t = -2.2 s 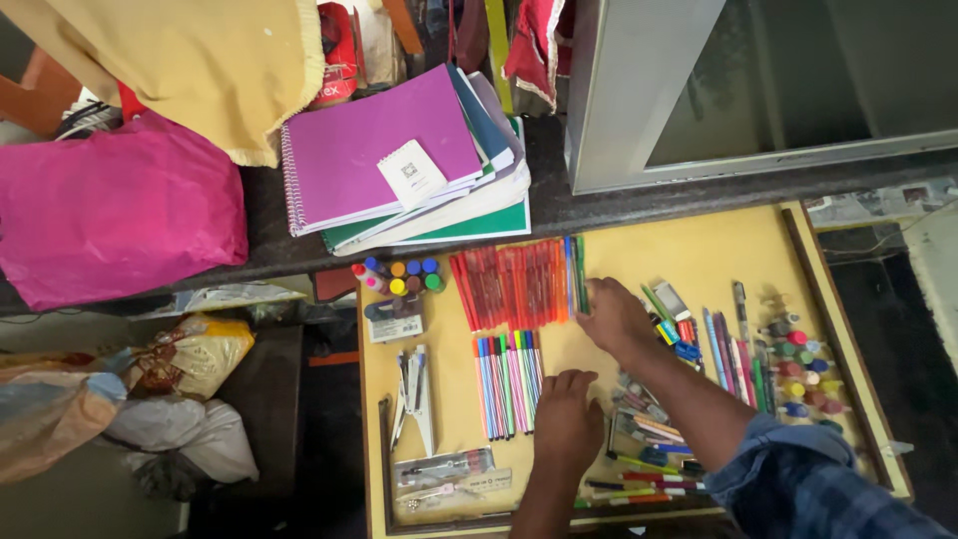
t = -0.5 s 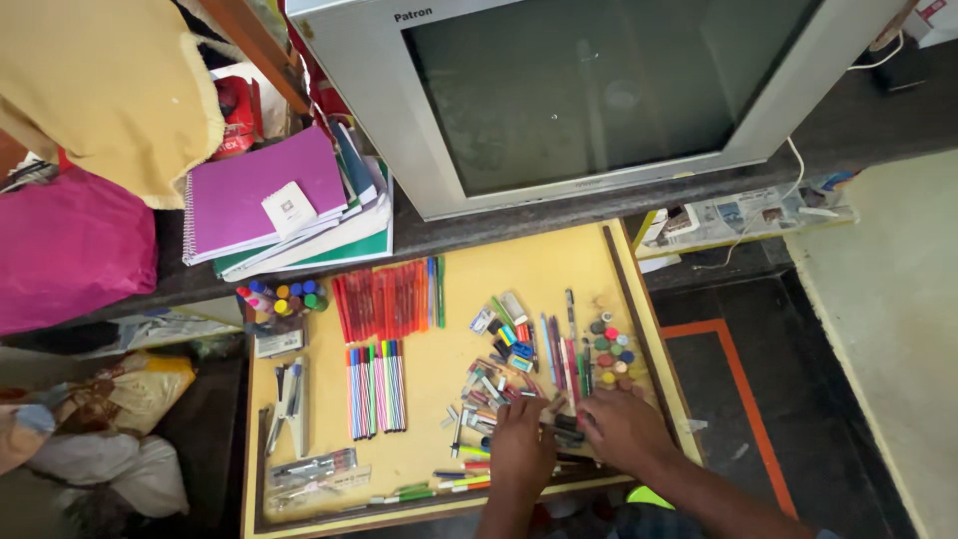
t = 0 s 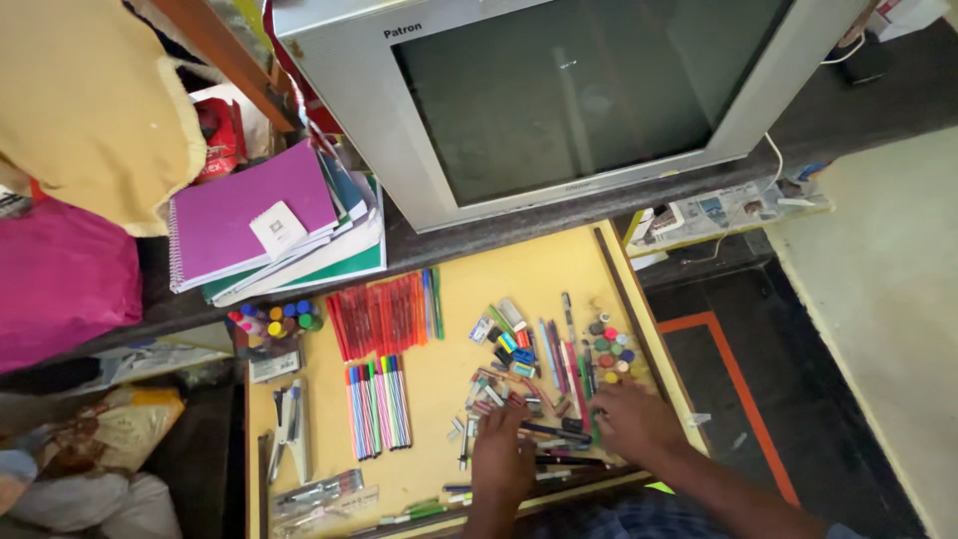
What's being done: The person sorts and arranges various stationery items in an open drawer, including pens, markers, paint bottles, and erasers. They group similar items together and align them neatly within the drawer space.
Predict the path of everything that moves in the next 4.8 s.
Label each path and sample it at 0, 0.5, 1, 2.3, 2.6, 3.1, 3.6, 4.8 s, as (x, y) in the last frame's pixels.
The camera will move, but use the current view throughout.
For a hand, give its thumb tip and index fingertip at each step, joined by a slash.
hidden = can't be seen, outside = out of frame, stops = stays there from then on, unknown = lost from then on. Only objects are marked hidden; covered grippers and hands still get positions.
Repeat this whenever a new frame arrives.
dark grey pen: hidden hidden (587, 379) (590, 382) (582, 376) (479, 320) (458, 296) (437, 299)
left hand: (527, 442)/(527, 413) (524, 431)/(529, 410) (526, 427)/(529, 409) (522, 425)/(530, 404) (522, 421)/(526, 395) (478, 378)/(474, 351) (459, 367)/(451, 343) (480, 381)/(478, 354)
right hand: (600, 422)/(594, 407) (589, 432)/(603, 425) (590, 434)/(605, 423) (595, 447)/(608, 424) (576, 430)/(582, 405) (483, 340)/(489, 321) (459, 315)/(464, 304) (518, 365)/(518, 350)

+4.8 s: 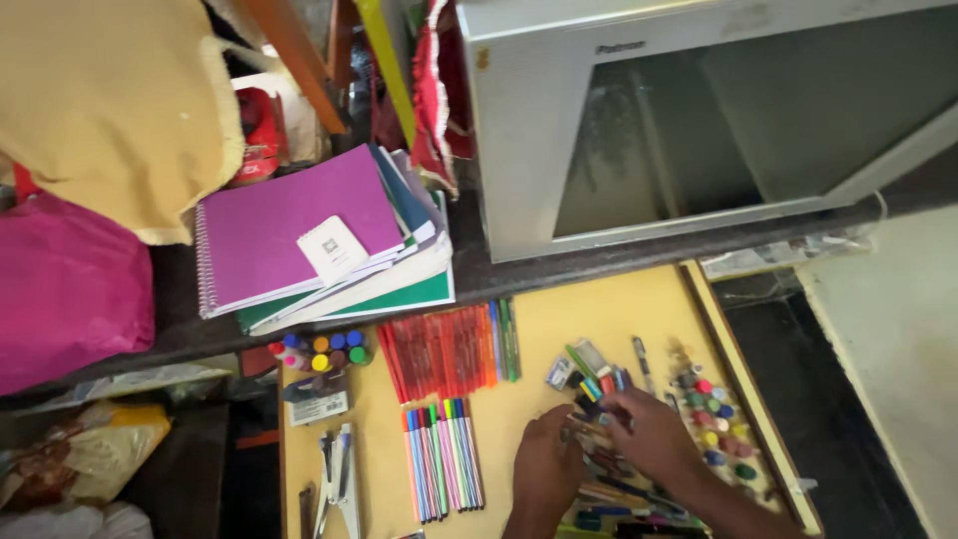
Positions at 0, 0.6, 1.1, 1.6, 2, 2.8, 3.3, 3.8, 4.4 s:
grey-green pen: hidden (677, 431) (677, 431) (677, 437) (564, 358) (529, 335) (521, 341) stops
left hand: (573, 441)/(568, 408) (641, 493)/(643, 462) (641, 492)/(644, 465) (624, 476)/(633, 455) (561, 438)/(557, 412) (533, 439)/(529, 411) (532, 444)/(527, 415) (551, 446)/(543, 423) (603, 471)/(606, 449)
right hand: (610, 421)/(606, 404) (681, 490)/(693, 478) (677, 499)/(692, 491) (678, 476)/(688, 478) (581, 391)/(587, 396) (535, 376)/(547, 367) (531, 384)/(528, 346) (564, 388)/(560, 367) (649, 458)/(656, 429)

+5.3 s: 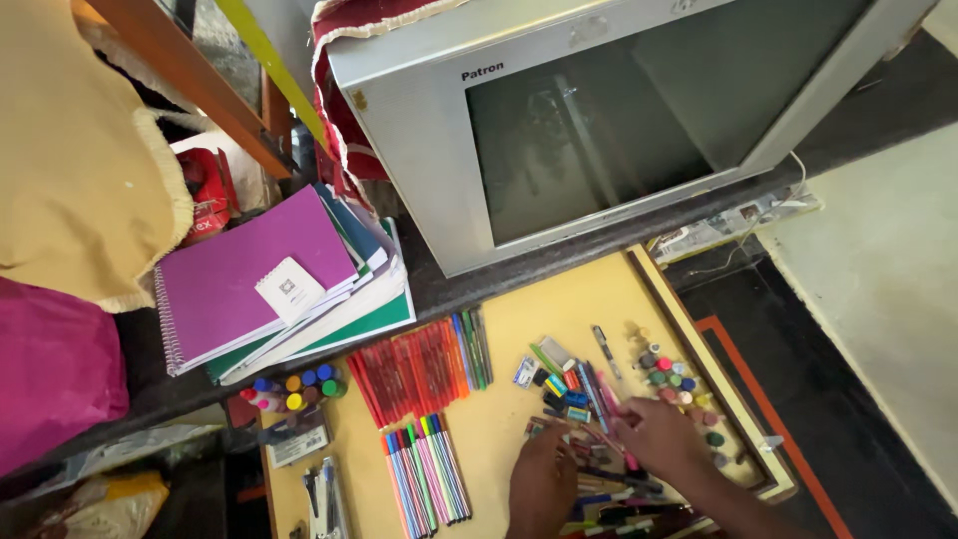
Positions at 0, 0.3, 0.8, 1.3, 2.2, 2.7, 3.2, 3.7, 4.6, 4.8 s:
pink pen: (615, 412) (535, 374) (508, 336) (500, 340) (503, 350) stops
black and grey pen: hidden hidden hidden hidden hidden hidden (633, 487) (633, 487) (619, 474) (628, 468)
left hand: (565, 458)/(565, 430) (546, 420)/(536, 393) (522, 425)/(511, 404) (522, 423)/(515, 401) (555, 461)/(553, 438) (586, 473)/(587, 449) (594, 482)/(592, 455) (609, 512)/(607, 482) (585, 484)/(587, 467) (590, 485)/(591, 456)
right hand: (611, 425)/(614, 415) (536, 375)/(539, 346) (501, 340)/(505, 327) (509, 370)/(513, 356) (615, 428)/(612, 416) (636, 454)/(635, 439) (667, 452)/(667, 440) (663, 519)/(663, 486) (656, 491)/(650, 473) (655, 484)/(649, 464)

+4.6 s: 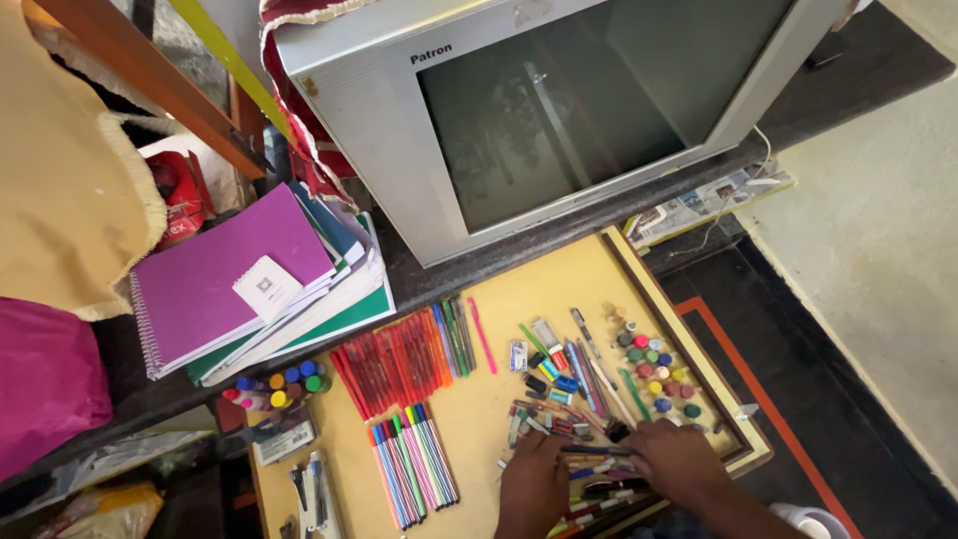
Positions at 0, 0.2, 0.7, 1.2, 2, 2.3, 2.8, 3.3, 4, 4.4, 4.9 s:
black and grey pen: (597, 449) (606, 443) (551, 368) (503, 320) (490, 323) (489, 321) (479, 327) stops
left hand: (565, 460)/(567, 444) (569, 461)/(569, 433) (546, 404)/(544, 387) (510, 393)/(510, 371) (507, 389)/(504, 372) (515, 405)/(500, 380) (514, 408)/(504, 397) (529, 454)/(536, 441) (529, 503)/(535, 491) (539, 500)/(538, 488) (550, 490)/(552, 479)
right hand: (635, 464)/(629, 447) (632, 458)/(627, 438) (546, 376)/(550, 374) (501, 330)/(503, 302) (488, 326)/(491, 308) (489, 327)/(488, 307) (495, 321)/(487, 310) (578, 434)/(572, 423) (610, 487)/(593, 461) (607, 486)/(598, 463) (619, 483)/(610, 463)

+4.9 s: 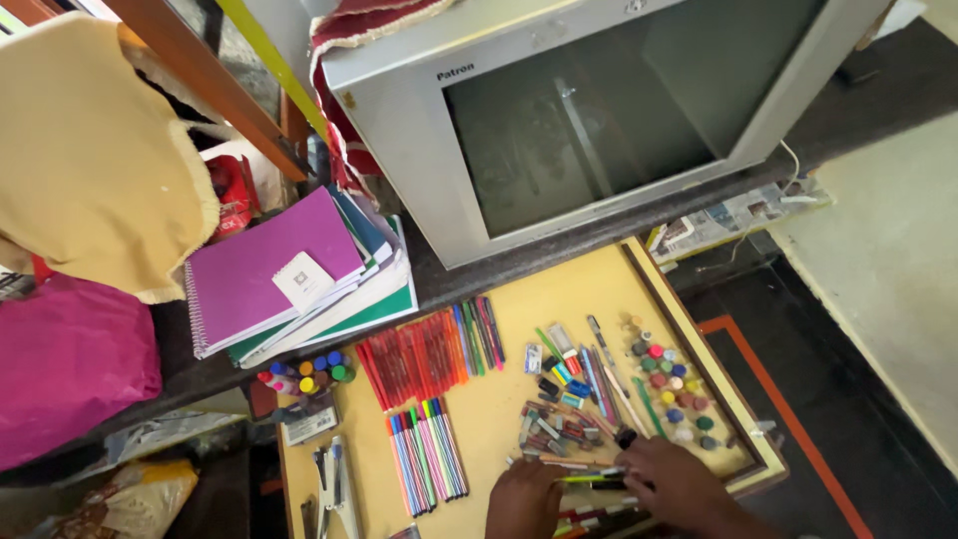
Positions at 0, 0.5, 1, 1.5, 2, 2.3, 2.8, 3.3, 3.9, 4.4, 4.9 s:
clear white pen with dark cap: (600, 343) (600, 343) (600, 343) (604, 339) (563, 329) (506, 320) (497, 322) stops
left hand: (559, 488)/(560, 477) (581, 468)/(585, 461) (593, 467)/(595, 456) (604, 470)/(604, 457) (566, 441)/(570, 430) (522, 401)/(523, 389) (507, 395)/(506, 380) (513, 388)/(509, 368) (509, 394)/(501, 368) (519, 399)/(501, 365) (527, 399)/(502, 366)
right hand: (626, 485)/(619, 465) (650, 434)/(651, 422) (625, 385)/(631, 380) (613, 373)/(623, 370) (576, 360)/(587, 358) (516, 341)/(526, 341) (505, 342)/(517, 346) (506, 344)/(513, 349) (524, 364)/(522, 359) (528, 372)/(523, 369) (534, 376)/(523, 368)

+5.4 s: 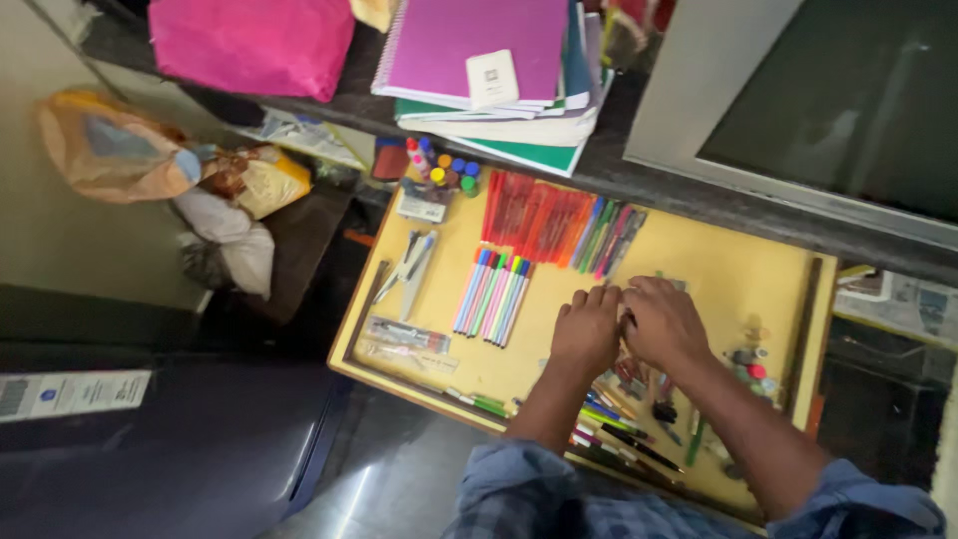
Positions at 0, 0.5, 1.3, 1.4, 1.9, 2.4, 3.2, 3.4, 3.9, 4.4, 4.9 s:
lime green marker: (606, 421) (606, 421) (606, 421) (606, 421) (624, 417) (643, 424) (649, 433) (650, 436) (654, 442) hidden hidden
tan wooden pencil: hidden hidden (610, 393) (610, 393) (610, 393) (610, 393) (610, 393) (623, 400) (731, 373) (725, 403) (729, 396)
left hand: (620, 324)/(617, 295) (596, 383)/(603, 354) (577, 399)/(587, 389) (577, 415)/(582, 387) (585, 401)/(597, 382) (568, 386)/(580, 375) (521, 393)/(532, 379) (528, 402)/(538, 387) (605, 401)/(613, 392) (673, 403)/(668, 397) (680, 421)/(677, 374)
right hand: (629, 318)/(627, 301) (659, 395)/(658, 377) (633, 440)/(634, 414) (634, 446)/(634, 416) (656, 438)/(661, 427) (682, 437)/(689, 429) (639, 421)/(641, 404) (648, 430)/(657, 425) (738, 416)/(741, 397) (725, 445)/(729, 426) (728, 431)/(730, 416)

